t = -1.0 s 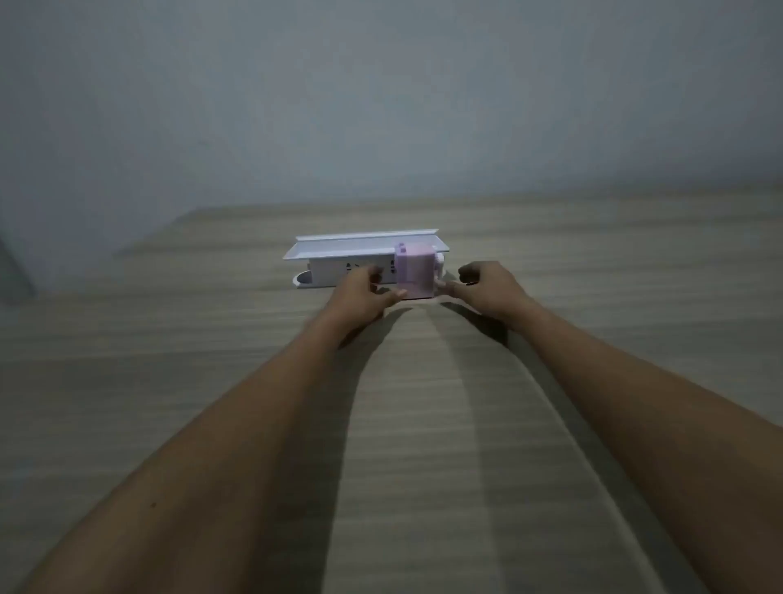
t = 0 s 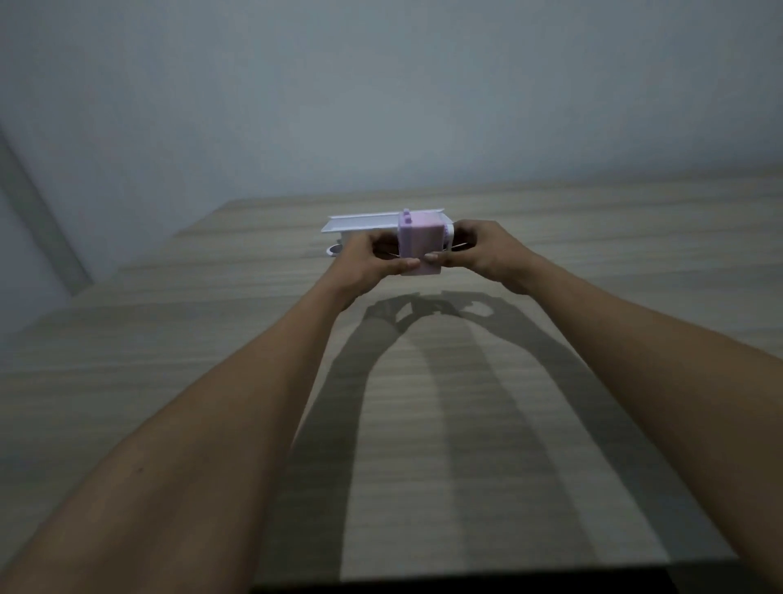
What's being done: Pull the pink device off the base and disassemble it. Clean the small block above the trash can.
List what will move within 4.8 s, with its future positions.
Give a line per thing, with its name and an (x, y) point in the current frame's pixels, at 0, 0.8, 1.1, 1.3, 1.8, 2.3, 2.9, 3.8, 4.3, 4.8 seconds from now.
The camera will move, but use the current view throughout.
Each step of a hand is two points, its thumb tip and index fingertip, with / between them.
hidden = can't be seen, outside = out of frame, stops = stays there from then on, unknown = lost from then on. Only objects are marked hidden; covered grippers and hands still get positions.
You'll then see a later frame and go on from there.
pink pencil sharpener body: (422, 241) (429, 307) stops
small pink shavings drawer: hidden hidden (395, 327) (365, 330) (392, 290) (767, 312) outside outside outside outside
left hand: (412, 270)/(408, 246) (420, 338)/(409, 309) (395, 342)/(383, 313) (357, 347)/(346, 317) (382, 310)/(374, 276) (755, 339)/(703, 279) outside outside outside outside
right hand: (433, 262)/(435, 247) (440, 331)/(443, 308) (441, 331)/(444, 308) (438, 336)/(444, 309) (474, 323)/(486, 261) outside outside outside unknown

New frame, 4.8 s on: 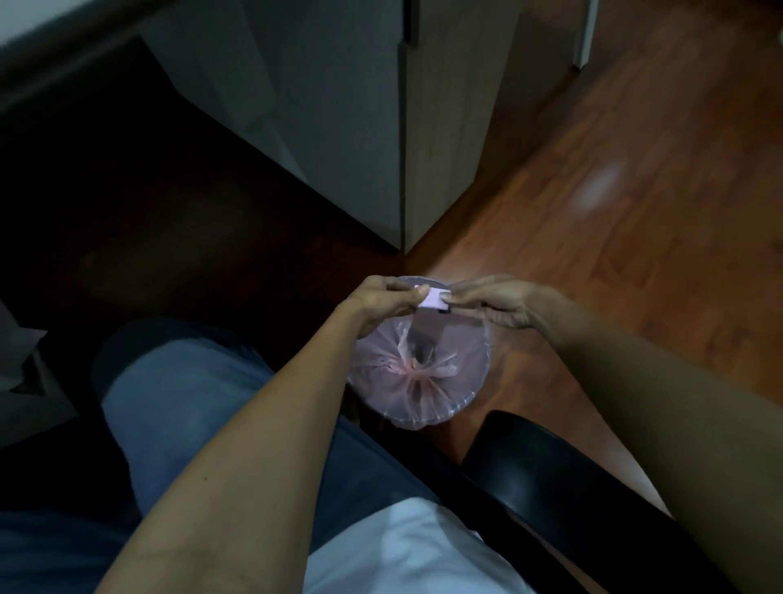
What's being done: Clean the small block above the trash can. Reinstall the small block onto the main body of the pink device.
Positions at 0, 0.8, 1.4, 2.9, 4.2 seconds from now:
small pink shavings drawer: (434, 299) (408, 15) outside outside hidden
left hand: (425, 294)/(413, 294) (394, 63)/(386, 9) outside outside outside
right hand: (450, 308)/(445, 297) (441, 73)/(433, 5) outside outside outside

